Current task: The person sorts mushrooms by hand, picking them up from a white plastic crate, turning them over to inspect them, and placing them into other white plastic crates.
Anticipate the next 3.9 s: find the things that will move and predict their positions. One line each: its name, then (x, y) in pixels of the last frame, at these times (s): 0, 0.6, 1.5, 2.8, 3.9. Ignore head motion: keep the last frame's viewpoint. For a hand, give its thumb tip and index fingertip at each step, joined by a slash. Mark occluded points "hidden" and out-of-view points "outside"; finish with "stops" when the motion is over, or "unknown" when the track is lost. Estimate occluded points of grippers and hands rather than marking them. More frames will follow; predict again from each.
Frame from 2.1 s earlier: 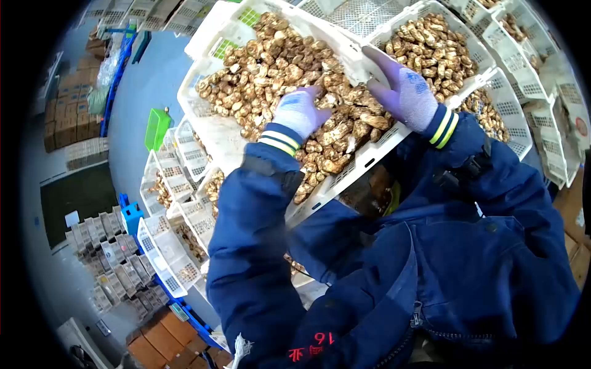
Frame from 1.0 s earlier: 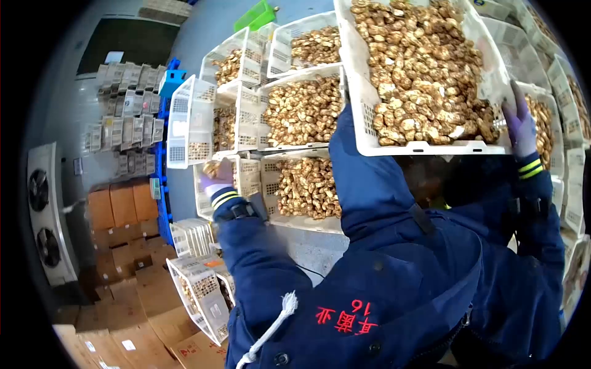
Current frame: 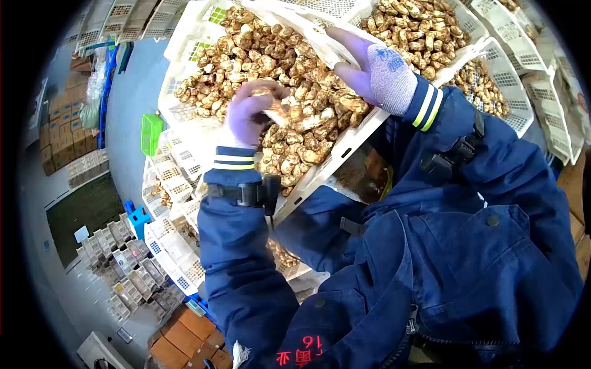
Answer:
white plastic crate of mushrooms: (272, 92) (265, 84) (252, 114) (245, 102) (250, 93)
mottled pale-stemmed mushroom: (283, 115) (255, 139) (217, 177) hidden hidden
left hand: (275, 103)/(282, 82) (320, 133)/(326, 114) (189, 158)/(196, 127) (137, 130)/(124, 131) (214, 88)/(212, 84)

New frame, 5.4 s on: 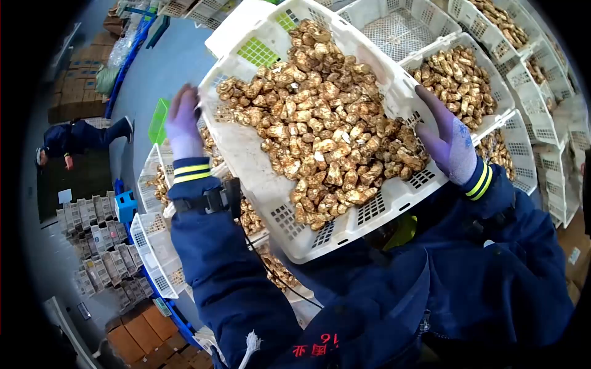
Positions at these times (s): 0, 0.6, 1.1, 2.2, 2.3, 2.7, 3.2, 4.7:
white plastic crate of mushrooms: (319, 129) (344, 117) (332, 114) (333, 118) (327, 127) (310, 138) (321, 141) (349, 141)
cream-stemmed mushroom: hidden hidden hidden (306, 102) (297, 111) (196, 201) hidden hidden
brown-capped mushroom: hidden hidden hidden (319, 70) (304, 78) (182, 175) hidden hidden
left hand: (190, 94)/(186, 87) (308, 81)/(310, 68) (349, 90)/(331, 75) (311, 79)/(303, 70) (298, 98)/(298, 84) (179, 183)/(175, 167) (242, 107)/(246, 99) (331, 156)/(334, 157)

